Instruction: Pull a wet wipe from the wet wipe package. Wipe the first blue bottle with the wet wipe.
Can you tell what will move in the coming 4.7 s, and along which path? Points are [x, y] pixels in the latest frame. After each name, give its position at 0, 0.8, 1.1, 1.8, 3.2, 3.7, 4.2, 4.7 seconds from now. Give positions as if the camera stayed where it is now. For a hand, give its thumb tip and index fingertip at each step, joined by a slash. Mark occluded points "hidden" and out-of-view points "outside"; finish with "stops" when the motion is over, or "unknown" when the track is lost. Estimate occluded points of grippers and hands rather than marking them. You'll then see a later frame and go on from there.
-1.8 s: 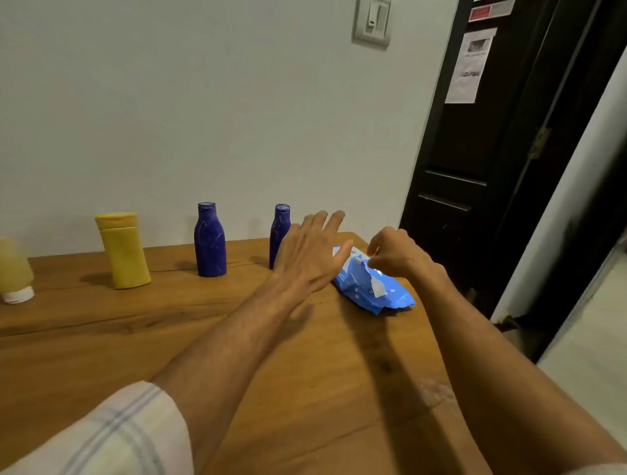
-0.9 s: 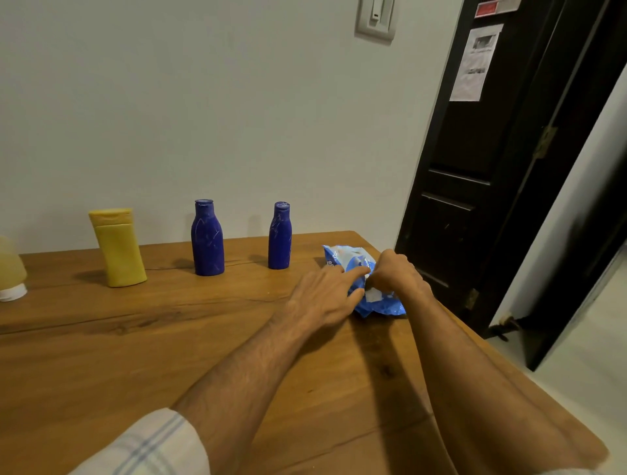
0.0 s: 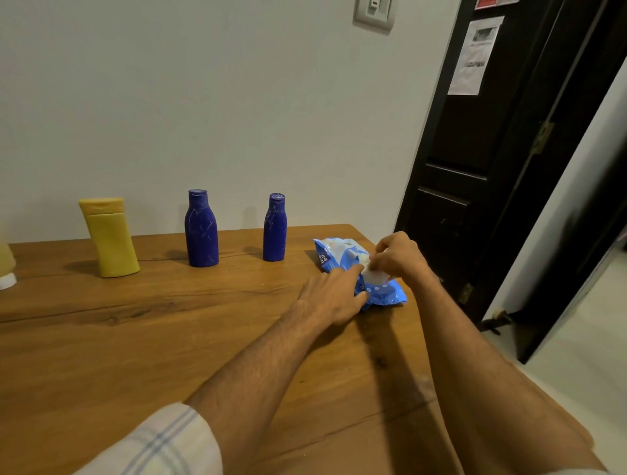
white wet wipe: [375, 274] [366, 229] [349, 234] [324, 239] [271, 246] [179, 284] [108, 344] [63, 374]
slim blue bottle: [275, 228] [275, 228] [275, 228] [274, 227] [229, 226] [106, 264] [30, 319] [39, 318]
left hand: [369, 287]/[361, 258] [357, 282]/[349, 255] [300, 258]/[299, 244] [276, 245]/[259, 221] [240, 247]/[228, 238] [128, 283]/[131, 270] [33, 309]/[92, 307] [16, 327]/[98, 305]
right hand: [371, 260]/[374, 259] [370, 227]/[374, 217] [355, 228]/[354, 231] [336, 237]/[333, 234] [287, 230]/[289, 243] [202, 262]/[196, 292] [135, 316]/[120, 315] [94, 339]/[69, 355]

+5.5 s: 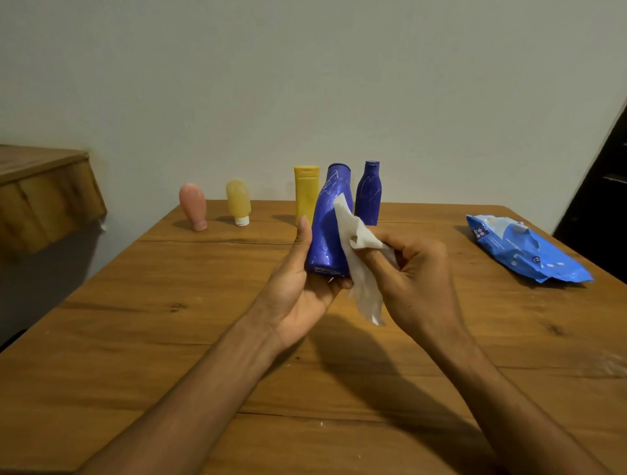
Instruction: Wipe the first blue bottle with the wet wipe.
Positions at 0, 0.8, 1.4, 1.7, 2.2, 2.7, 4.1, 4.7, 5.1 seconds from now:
white wet wipe: [361, 253] [347, 258] [336, 248] [339, 239] [349, 236] [356, 242] [369, 234] [355, 228] [375, 218]
slim blue bottle: [331, 221] [328, 218] [339, 221] [345, 225] [344, 231] [337, 229] [365, 248] [367, 256] [368, 257]
left hand: [309, 220]/[346, 223] [309, 224]/[349, 231] [320, 228]/[352, 237] [320, 240]/[358, 244] [322, 232]/[363, 238] [316, 229]/[356, 230] [352, 253]/[376, 256] [358, 255]/[376, 265] [356, 250]/[374, 265]
right hand: [356, 243]/[351, 222] [337, 260]/[332, 245] [338, 268]/[329, 240] [343, 274]/[339, 232] [351, 263]/[346, 225] [355, 258]/[345, 229] [364, 250]/[368, 223] [363, 252]/[351, 233] [375, 242]/[371, 218]

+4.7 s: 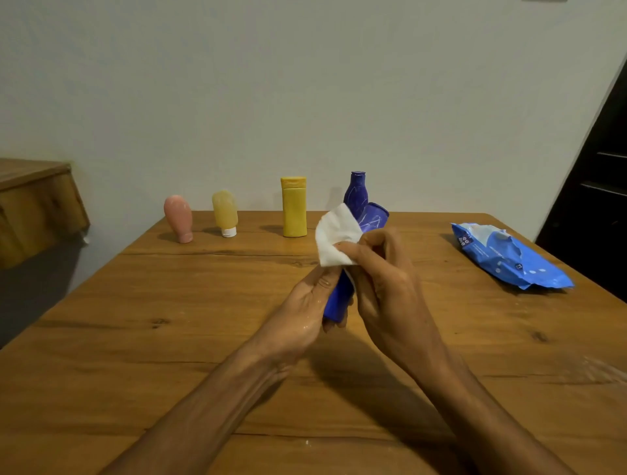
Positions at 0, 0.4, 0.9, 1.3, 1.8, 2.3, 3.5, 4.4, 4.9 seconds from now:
white wet wipe: [338, 240] [358, 230] [362, 232] [354, 248] [361, 252] [374, 249] [372, 232] [354, 249] [371, 237]
slim blue bottle: [351, 267] [352, 268] [349, 265] [333, 249] [333, 249] [341, 256] [347, 262] [332, 253] [342, 264]
left hand: [341, 267]/[360, 276] [339, 262]/[359, 277] [334, 255]/[364, 268] [318, 246]/[360, 254] [312, 244]/[354, 251] [326, 252]/[361, 265] [333, 254]/[359, 267] [318, 246]/[357, 257] [328, 254]/[352, 267]
right hand: [346, 264]/[335, 244] [359, 253]/[354, 229] [360, 249]/[359, 222] [351, 255]/[346, 236] [356, 253]/[352, 237] [372, 242]/[367, 227] [375, 244]/[367, 225] [357, 255]/[343, 238] [367, 251]/[366, 223]

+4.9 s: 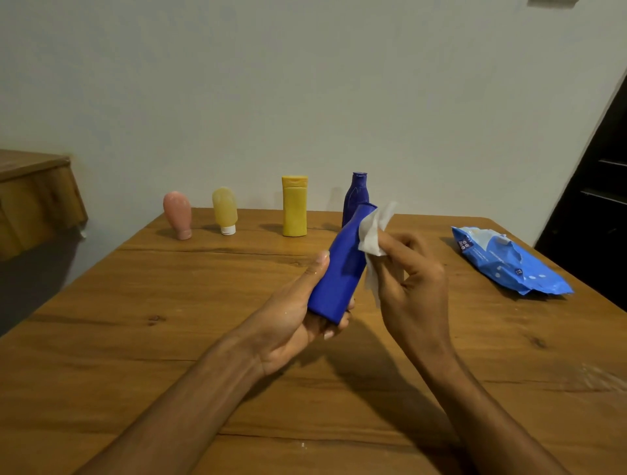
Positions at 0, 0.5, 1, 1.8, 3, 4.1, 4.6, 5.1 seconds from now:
white wet wipe: [373, 238] [341, 265] [356, 258] [339, 278] [344, 266] [345, 272] [339, 292] [335, 297]
slim blue bottle: [343, 264] [328, 253] [332, 254] [316, 247] [335, 259] [300, 258] [302, 247] [314, 252]
left hand: [329, 254]/[353, 268] [319, 249]/[356, 258] [315, 251]/[345, 253] [296, 246]/[332, 252] [324, 257]/[354, 260] [290, 236]/[321, 251] [328, 265]/[308, 247] [316, 246]/[324, 252]
right hand: [368, 252]/[368, 224] [339, 277]/[330, 255] [350, 261]/[345, 243] [332, 282]/[330, 270] [338, 273]/[334, 257] [338, 270]/[339, 249] [332, 281]/[331, 267] [332, 286]/[327, 275]

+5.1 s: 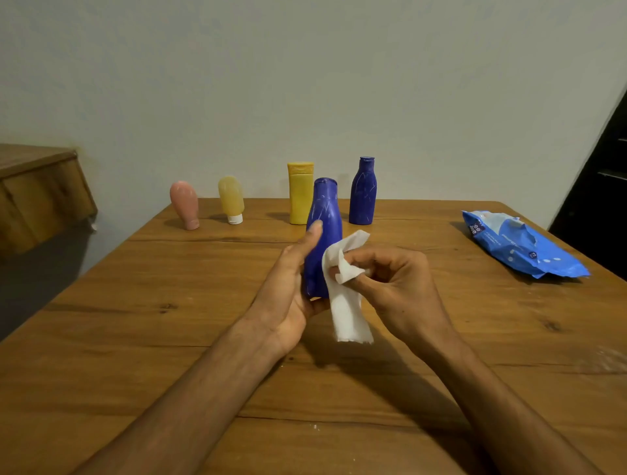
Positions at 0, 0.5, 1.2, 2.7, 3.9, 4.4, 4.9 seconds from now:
white wet wipe: [344, 282] [358, 271] [335, 282] [352, 270] [377, 257] [371, 251] [372, 234]
slim blue bottle: [322, 238] [324, 233] [325, 229] [337, 240] [343, 238] [350, 249] [355, 258]
left hand: [324, 230]/[332, 238] [311, 239]/[334, 236] [292, 225]/[345, 238] [317, 235]/[358, 242] [332, 238]/[362, 237] [340, 247]/[362, 246] [350, 255]/[371, 260]
right hand: [341, 272]/[336, 260] [350, 257]/[348, 245] [327, 284]/[322, 263] [348, 265]/[345, 243] [370, 241]/[365, 233] [369, 251]/[365, 230] [364, 251]/[365, 223]

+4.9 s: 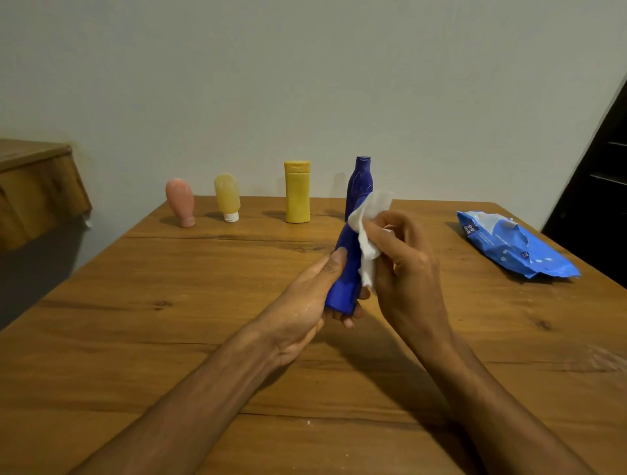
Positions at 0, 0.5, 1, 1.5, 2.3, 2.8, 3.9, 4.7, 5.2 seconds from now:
white wet wipe: [367, 233] [356, 229] [377, 220] [389, 225] [379, 226] [385, 210] [371, 237] [354, 251] [352, 245]
slim blue bottle: [350, 257] [352, 265] [356, 267] [355, 257] [354, 264] [363, 265] [340, 243] [332, 246] [333, 251]
left hand: [345, 254]/[366, 258] [348, 256]/[365, 263] [351, 259]/[372, 265] [345, 251]/[375, 260] [350, 258]/[366, 264] [355, 263]/[364, 266] [331, 245]/[357, 237] [333, 247]/[350, 241] [337, 256]/[350, 248]
right hand: [360, 250]/[361, 222] [352, 267]/[351, 233] [364, 251]/[370, 221] [392, 239]/[380, 234] [379, 242]/[374, 212] [379, 242]/[380, 217] [362, 249]/[353, 235] [352, 259]/[341, 242] [357, 261]/[345, 244]

